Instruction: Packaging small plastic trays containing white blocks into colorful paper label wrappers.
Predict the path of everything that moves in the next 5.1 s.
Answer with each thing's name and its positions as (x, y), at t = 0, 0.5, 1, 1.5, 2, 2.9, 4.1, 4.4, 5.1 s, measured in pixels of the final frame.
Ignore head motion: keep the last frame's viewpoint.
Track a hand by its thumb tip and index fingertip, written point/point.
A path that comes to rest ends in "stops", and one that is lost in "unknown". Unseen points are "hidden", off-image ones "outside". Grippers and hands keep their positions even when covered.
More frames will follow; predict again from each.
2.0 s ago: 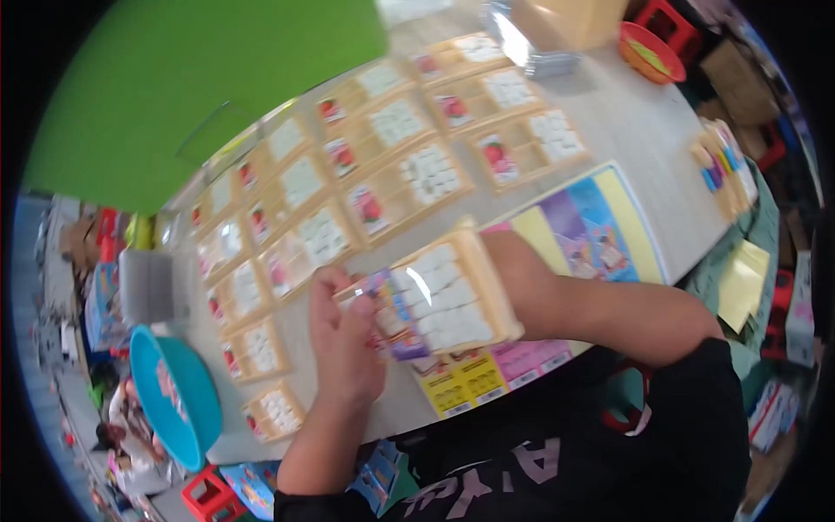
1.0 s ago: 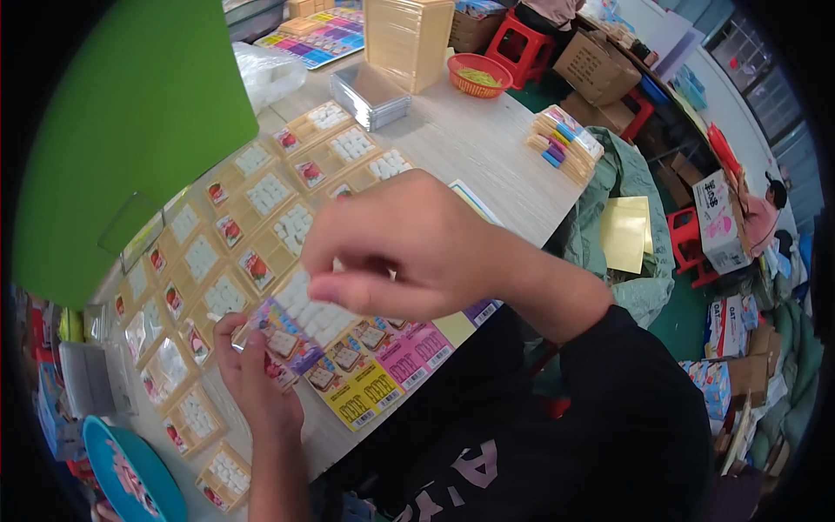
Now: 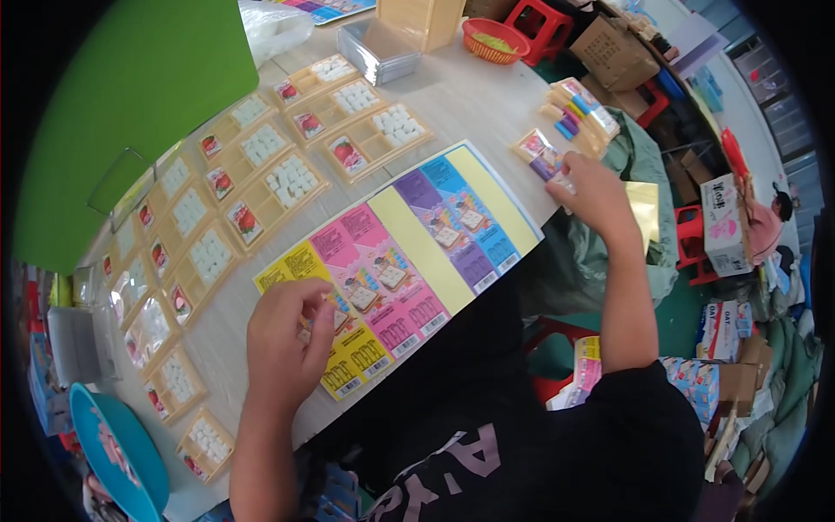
tray of white blocks with purple label: (548, 162) (560, 148) (567, 144) stops
plastic tray of white blocks: (205, 445) (205, 445) (205, 445) (205, 445) (205, 445) (219, 450) (225, 451) (319, 353) (323, 346)
left hand: (326, 309)/(324, 287) (344, 325)/(332, 287) (353, 365)/(334, 323) (368, 379)/(342, 337) (362, 379)/(338, 335) (245, 472)/(207, 455) (254, 471)/(194, 450) (318, 395)/(288, 355) (323, 386)/(305, 348)
right hand: (554, 187)/(569, 170) (568, 164)/(578, 150) (421, 367)/(402, 348) (427, 366)/(414, 351) (425, 364)/(417, 353) (422, 350)/(415, 339) (415, 277)/(415, 282) (413, 283)/(410, 287) (408, 277)/(409, 282)

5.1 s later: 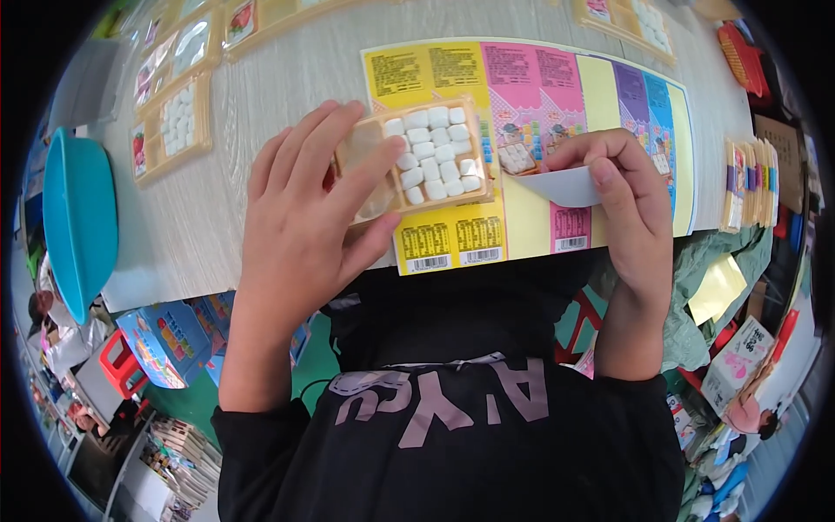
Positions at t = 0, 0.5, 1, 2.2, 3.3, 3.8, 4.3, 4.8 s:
pink paper label: (515, 150) (547, 134) (738, 94) (761, 128) (691, 87) (700, 42) (736, 56) (441, 17)
left hand: (375, 210)/(389, 148) (387, 210)/(402, 149) (404, 208)/(404, 129) (384, 206)/(391, 133) (601, 52)/(582, 58) (571, 62)/(582, 25) (384, 134)/(402, 55) (268, 1)/(346, 30)
right hand: (592, 162)/(580, 166) (655, 116)/(629, 109) unknown

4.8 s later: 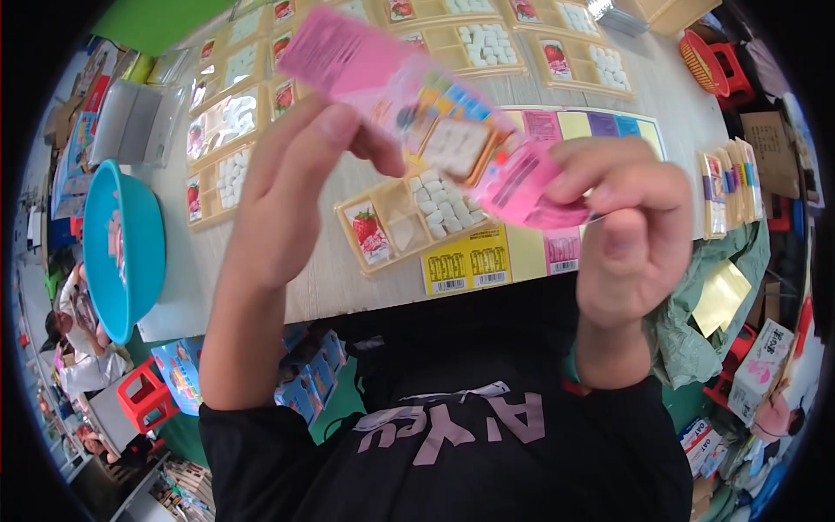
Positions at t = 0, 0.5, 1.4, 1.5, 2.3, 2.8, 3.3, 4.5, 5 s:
plastic tray of white blocks: (411, 218) (411, 218) (411, 218) (411, 218) (411, 218) (411, 218) (406, 213) (377, 98) (401, 167)
pink paper label: (437, 124) (398, 194) (401, 224) (401, 223) (408, 221) (413, 222) (397, 212) (372, 91) (402, 141)
left hand: (327, 107)/(375, 125) (337, 104)/(357, 126) (375, 157)/(363, 158) (377, 157)/(365, 158) (392, 156)/(371, 148) (395, 163)/(380, 158) (384, 164)/(369, 159) (348, 87)/(326, 48) (383, 143)/(361, 85)
right hand: (629, 229)/(596, 186) (459, 322)/(465, 272) (462, 308)/(442, 304) (463, 307)/(442, 304) (459, 303)/(443, 298) (497, 257)/(487, 212) (465, 233)/(429, 193) (433, 142)/(425, 79) (454, 67)/(461, 31)

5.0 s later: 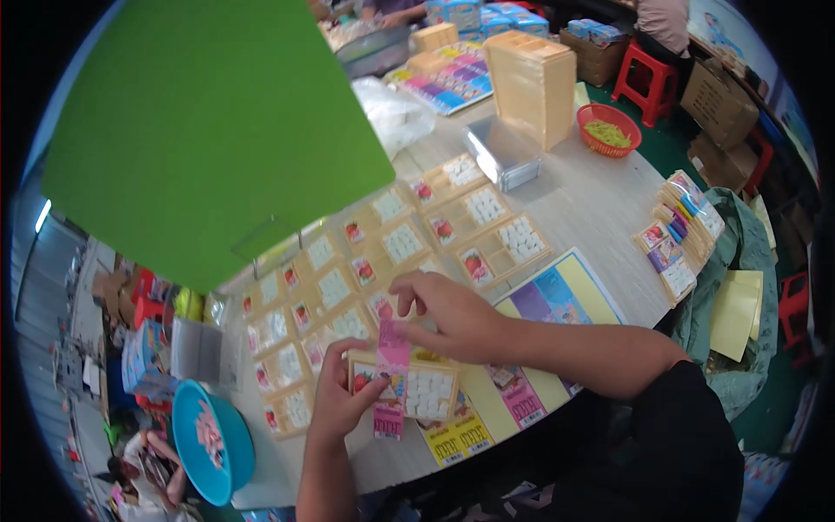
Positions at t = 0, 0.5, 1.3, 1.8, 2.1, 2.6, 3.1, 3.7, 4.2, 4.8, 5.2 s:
plastic tray of white blocks: (402, 386) (417, 399) (384, 376) (383, 365) (410, 374) (421, 376) (344, 363) (340, 375) (384, 377) (678, 262) (666, 252)
pink paper label: (390, 378) (406, 403) (371, 385) (370, 373) (393, 380) (412, 379) (359, 356) (359, 361) (381, 365) (673, 250) (664, 244)
left hand: (383, 378)/(359, 340) (402, 410)/(366, 369) (350, 370)/(326, 354) (336, 364)/(324, 346) (369, 360)/(364, 349) (392, 366)/(384, 351) (337, 350)/(328, 340) (333, 355)/(324, 344) (345, 367)/(333, 327) (409, 387)/(414, 377) (413, 376)/(409, 359)
right hand: (398, 329)/(396, 295) (403, 377)/(399, 368) (410, 409)/(395, 387) (414, 406)/(395, 378) (423, 385)/(399, 366) (413, 344)/(422, 339) (433, 365)/(448, 352) (418, 392)/(340, 335) (441, 382)/(379, 322) (674, 286)/(699, 259) (666, 275)/(682, 246)

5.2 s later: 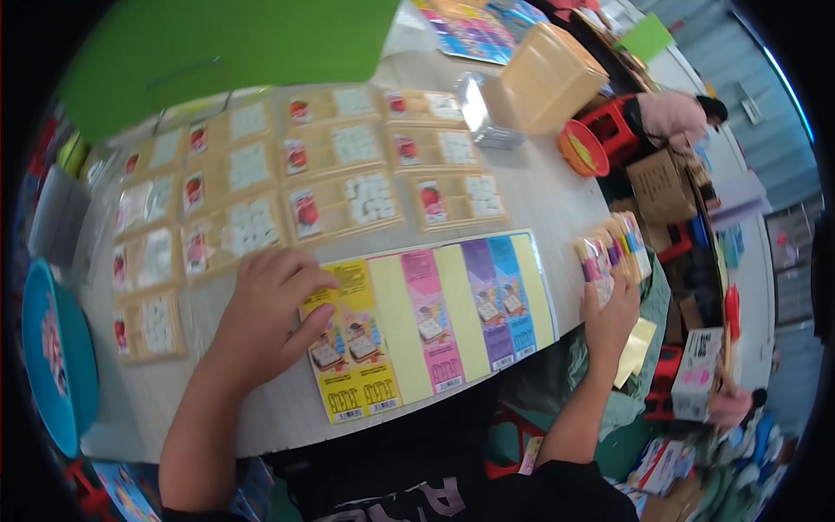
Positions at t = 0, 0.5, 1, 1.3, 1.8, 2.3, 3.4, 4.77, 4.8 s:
plastic tray of white blocks: (599, 266) (556, 294) stops
plastic tray of white blocks: (458, 200) (458, 200) (475, 192) (493, 198) (517, 284) (505, 293) stops
sheet of colorful labels: (431, 320) (420, 319) (415, 327) (414, 324) (416, 335) stops
left hand: (322, 309)/(321, 286) (329, 325)/(334, 286) (326, 318)/(334, 281) (326, 318)/(333, 283) (366, 362)/(393, 317) unknown
right hand: (590, 286)/(612, 268) (487, 218)/(481, 184) (496, 216)/(491, 183) (510, 222)/(509, 183) (532, 313)/(532, 261) (448, 254)/(436, 234) (440, 251)/(440, 242) (500, 208)/(507, 204) (506, 208)/(512, 204)

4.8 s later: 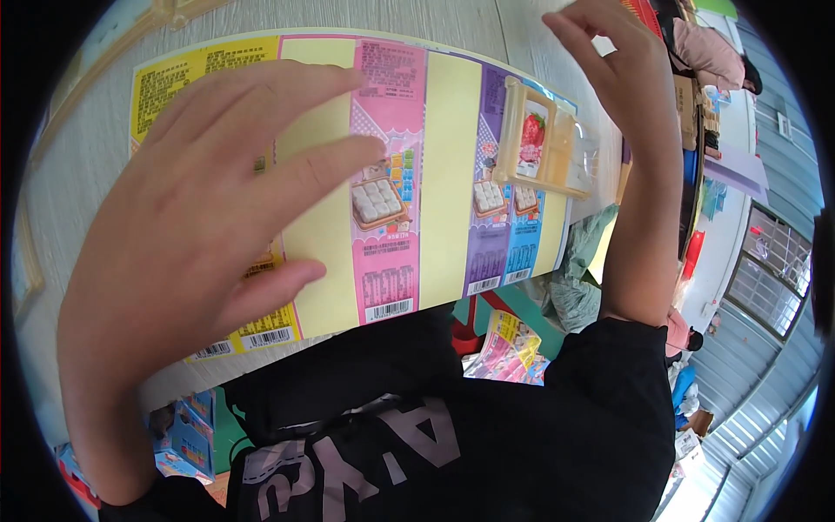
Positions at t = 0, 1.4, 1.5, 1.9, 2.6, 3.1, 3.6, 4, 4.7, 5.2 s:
plastic tray of white blocks: (551, 144) (445, 129) stops
sheet of colorful labels: (369, 189) (335, 183) (337, 175) (356, 177) (341, 193) (338, 197) (339, 199) (334, 196) (337, 199) (339, 202)
left hand: (276, 258)/(341, 159) (220, 128)/(210, 75) (222, 137)/(208, 87) (224, 178)/(205, 129) (216, 209)/(196, 142) (219, 206)/(198, 132) (220, 202)/(215, 128) (214, 202)/(215, 127) (202, 199)/(203, 125) (208, 198)/(204, 127)
right hand: (562, 25)/(573, 23) (446, 213)/(454, 133) (357, 332)/(350, 267) (300, 368)/(283, 340) (295, 375)/(296, 363) (295, 373)/(292, 365) (266, 380)/(255, 375) (253, 382)/(251, 383) (243, 382)/(240, 378) (245, 382)/(237, 370)

